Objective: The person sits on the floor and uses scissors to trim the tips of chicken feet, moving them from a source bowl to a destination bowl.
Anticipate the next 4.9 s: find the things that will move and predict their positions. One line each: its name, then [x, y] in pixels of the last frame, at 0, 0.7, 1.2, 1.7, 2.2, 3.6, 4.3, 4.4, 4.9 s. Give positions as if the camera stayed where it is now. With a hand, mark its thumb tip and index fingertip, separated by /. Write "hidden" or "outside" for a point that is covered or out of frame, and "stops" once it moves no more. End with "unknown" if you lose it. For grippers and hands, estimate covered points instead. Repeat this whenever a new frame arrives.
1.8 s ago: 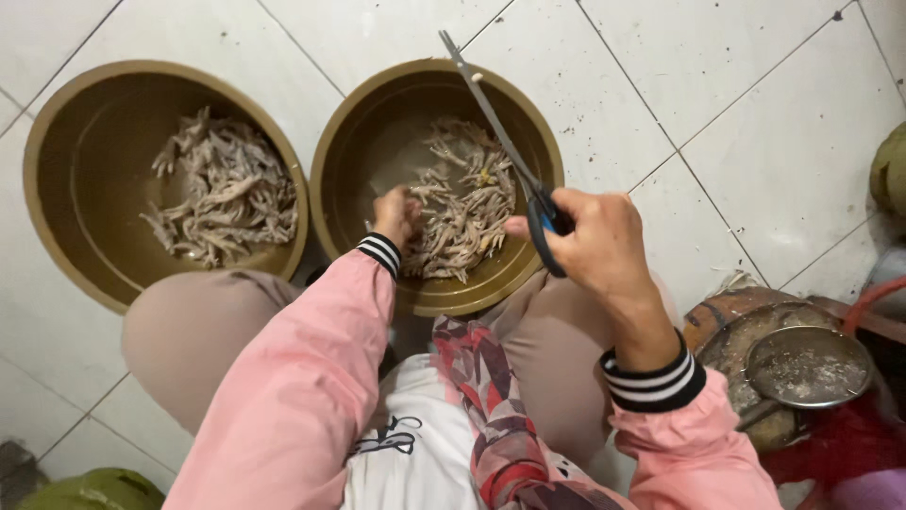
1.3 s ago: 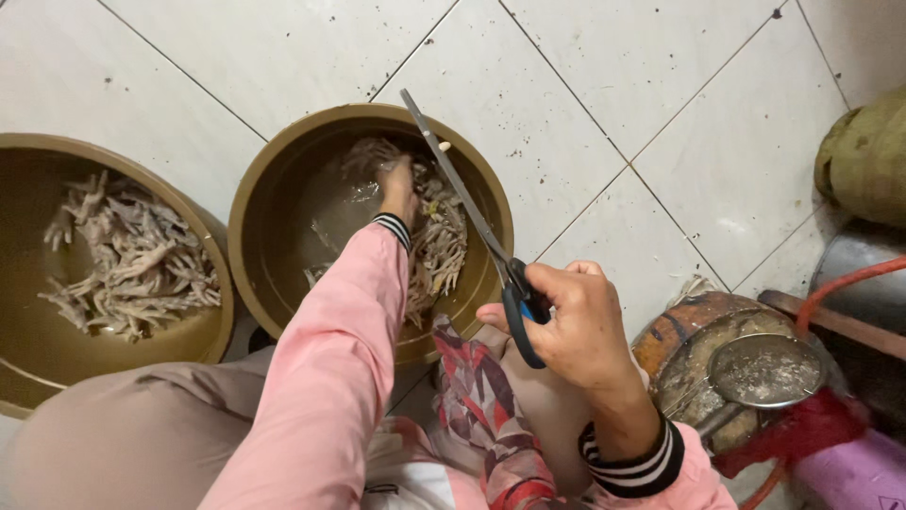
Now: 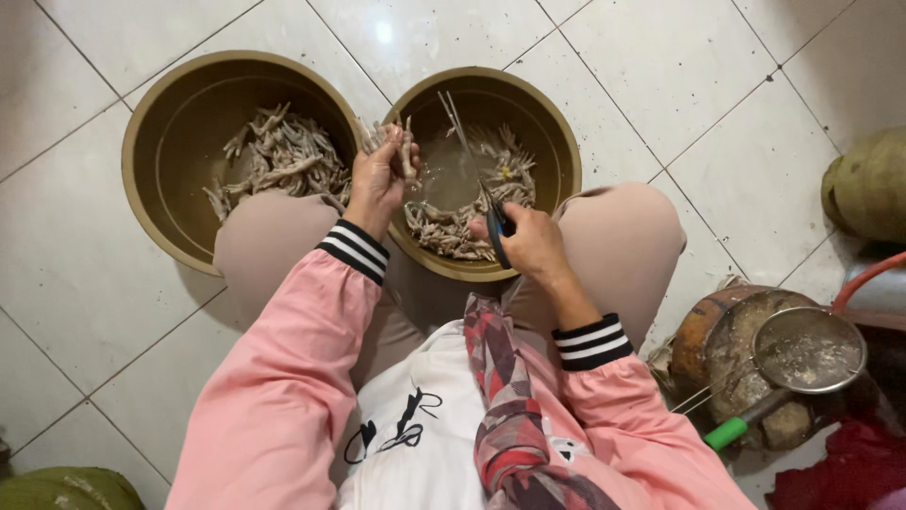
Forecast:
black and blue scissors: [484, 195] [478, 200] [479, 193] [500, 176] [485, 194] [483, 200] [505, 184] [505, 185] [482, 202]
handful of chicken feet: [394, 147] [407, 136] [425, 144] [425, 144] [410, 132] [422, 133] [272, 184] [276, 179] [386, 130]
left hand: [400, 130]/[393, 131] [432, 132]/[418, 124] [454, 144]/[446, 137] [448, 147]/[443, 139] [443, 134]/[434, 128] [446, 154]/[442, 127] [292, 172]/[288, 175] [290, 159]/[283, 158] [402, 121]/[400, 109]
right hand: [467, 227]/[503, 236] [472, 233]/[501, 244] [468, 228]/[502, 241] [476, 207]/[503, 233] [476, 229]/[511, 242] [477, 236]/[507, 246] [489, 218]/[517, 242] [487, 217]/[515, 243] [476, 242]/[507, 246]

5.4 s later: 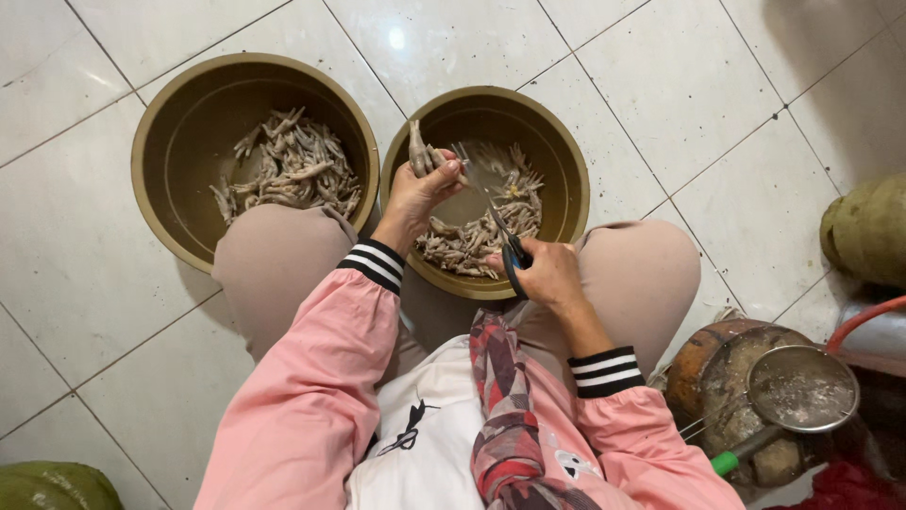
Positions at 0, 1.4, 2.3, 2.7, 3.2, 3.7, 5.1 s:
black and blue scissors: [497, 221] [496, 227] [487, 237] [489, 228] [492, 240] [486, 238] [512, 224]
handful of chicken feet: [429, 156] [421, 164] [422, 172] [428, 179] [418, 164] [426, 167] [420, 140]
left hand: [459, 163]/[452, 155] [442, 148]/[431, 153] [422, 147]/[424, 163] [434, 154]/[439, 174] [427, 158]/[421, 148] [445, 177]/[435, 163] [431, 169]/[436, 117]
right hand: [488, 261]/[518, 268] [485, 264]/[514, 275] [471, 273]/[494, 283] [470, 259]/[499, 275] [479, 276]/[505, 292] [476, 272]/[503, 287] [493, 257]/[513, 284]

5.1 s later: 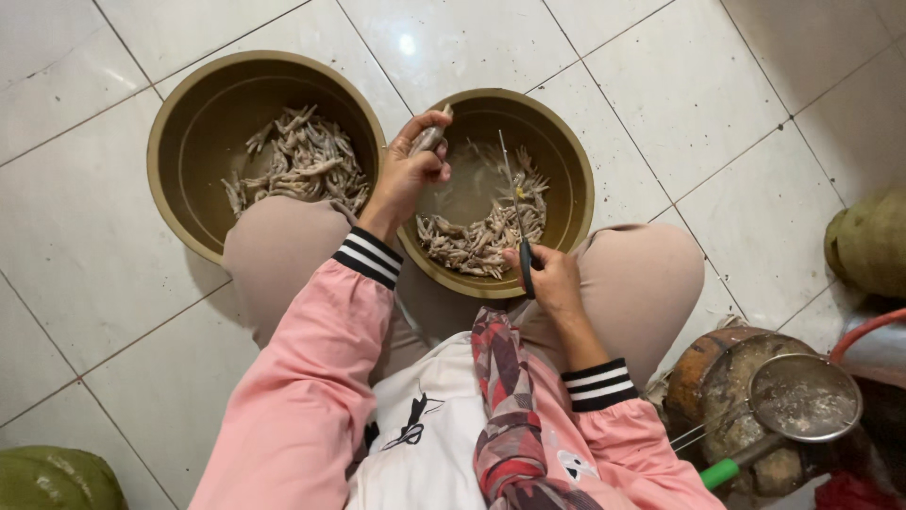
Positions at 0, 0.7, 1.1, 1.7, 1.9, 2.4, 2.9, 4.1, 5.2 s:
black and blue scissors: [518, 220] [504, 216] [499, 222] [499, 224] [499, 222] [497, 224] [501, 234] [498, 215] [495, 226]
handful of chicken feet: [430, 135] [462, 146] [455, 144] [455, 158] [454, 162] [458, 169] [448, 168] [464, 171] [457, 166]
left hand: [441, 164]/[447, 112] [476, 172]/[453, 167] [458, 149]/[461, 146] [470, 163]/[465, 160] [473, 167]/[469, 166] [465, 166]/[471, 163] [452, 177]/[443, 159] [466, 177]/[469, 162] [459, 174]/[462, 160]
right hand: [499, 251]/[517, 279] [490, 255]/[513, 271] [484, 260]/[512, 271] [483, 260]/[513, 272] [483, 259]/[513, 273] [483, 260]/[512, 273] [484, 265]/[509, 282] [489, 243]/[512, 267] [477, 255]/[507, 278]

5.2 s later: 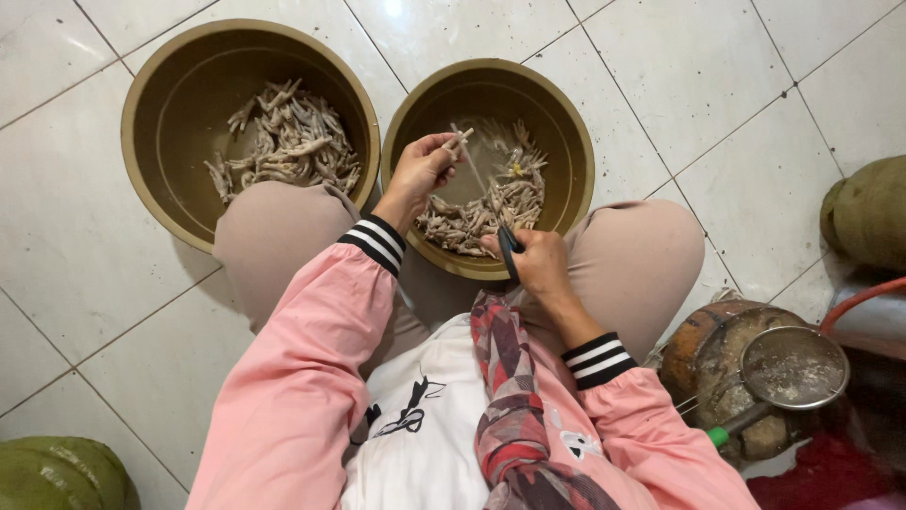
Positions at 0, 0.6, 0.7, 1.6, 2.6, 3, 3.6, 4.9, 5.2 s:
black and blue scissors: [494, 210] [495, 217] [497, 209] [499, 209] [499, 207] [557, 137] [589, 117] [524, 182] [504, 197]
handful of chicken feet: [452, 144] [450, 140] [452, 144] [450, 143] [451, 148] [330, 141] hidden hidden hidden
handful of chicken feet: hidden hidden hidden hidden hidden hidden [469, 159] [438, 127] [435, 132]
left hand: [455, 154]/[457, 138] [452, 152]/[457, 129] [455, 155]/[463, 133] [455, 144]/[457, 134] [462, 150]/[463, 138] [356, 138]/[303, 126] [492, 165]/[476, 166] [465, 127]/[458, 128] [465, 136]/[457, 127]
right hand: [475, 240]/[506, 262] [482, 245]/[506, 269] [481, 242]/[504, 271] [488, 242]/[520, 259] [491, 238]/[518, 259] [545, 166]/[586, 191] [579, 152]/[612, 175] [510, 228]/[546, 237] [491, 242]/[525, 247]

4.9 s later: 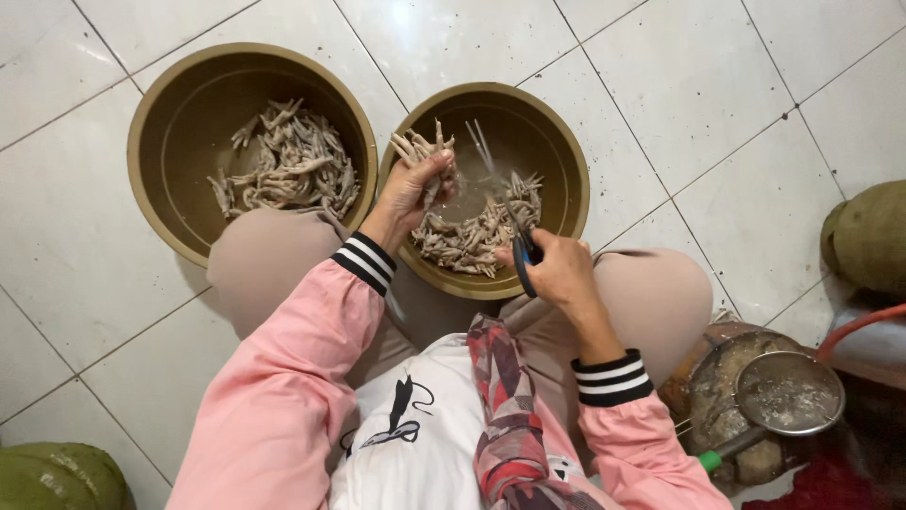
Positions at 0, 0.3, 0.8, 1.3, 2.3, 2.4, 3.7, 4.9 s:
black and blue scissors: [508, 213] [488, 227] [493, 226] [494, 227] [499, 226] [503, 220] [516, 211] [492, 227]
handful of chicken feet: [426, 156] [423, 160] [425, 161] [438, 164] [437, 157] [435, 156] [311, 168] [413, 150]
left hand: [452, 156]/[446, 156] [452, 164]/[445, 155] [456, 161]/[452, 158] [462, 177]/[463, 171] [460, 174]/[461, 160] [453, 166]/[454, 154] [301, 158]/[293, 166] [444, 147]/[432, 141]
right hand: [492, 258]/[530, 265] [474, 271]/[509, 275] [484, 261]/[517, 275] [484, 262]/[519, 274] [488, 256]/[520, 276] [489, 254]/[516, 272] [499, 243]/[524, 269] [482, 261]/[510, 273]

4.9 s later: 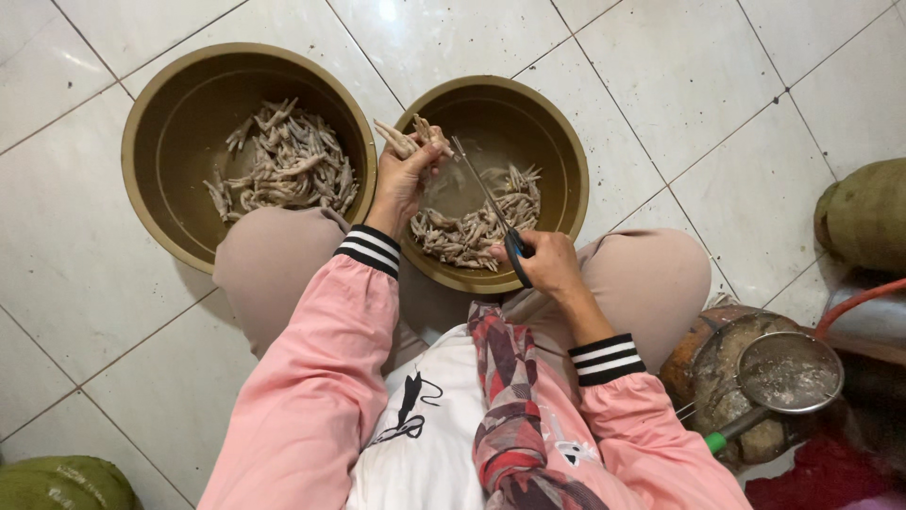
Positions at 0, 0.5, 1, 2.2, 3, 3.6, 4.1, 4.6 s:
black and blue scissors: [497, 215] [496, 214] [499, 212] [510, 206] [513, 200] [513, 200] [500, 209] [496, 212]
handful of chicken feet: [413, 142] [425, 141] [427, 137] [434, 146] [413, 142] [411, 141] [419, 136] [429, 138]
left hand: [445, 137]/[432, 132] [456, 148]/[446, 147] [450, 136]/[449, 141] [455, 150]/[457, 142] [442, 137]/[440, 141] [426, 153]/[418, 127] [445, 142]/[431, 126] [453, 144]/[443, 127]
right hand: [488, 250]/[516, 261] [489, 250]/[518, 259] [490, 251]/[522, 259] [497, 243]/[524, 259] [499, 234]/[526, 257] [502, 235]/[529, 257] [493, 246]/[525, 259] [492, 247]/[523, 258]

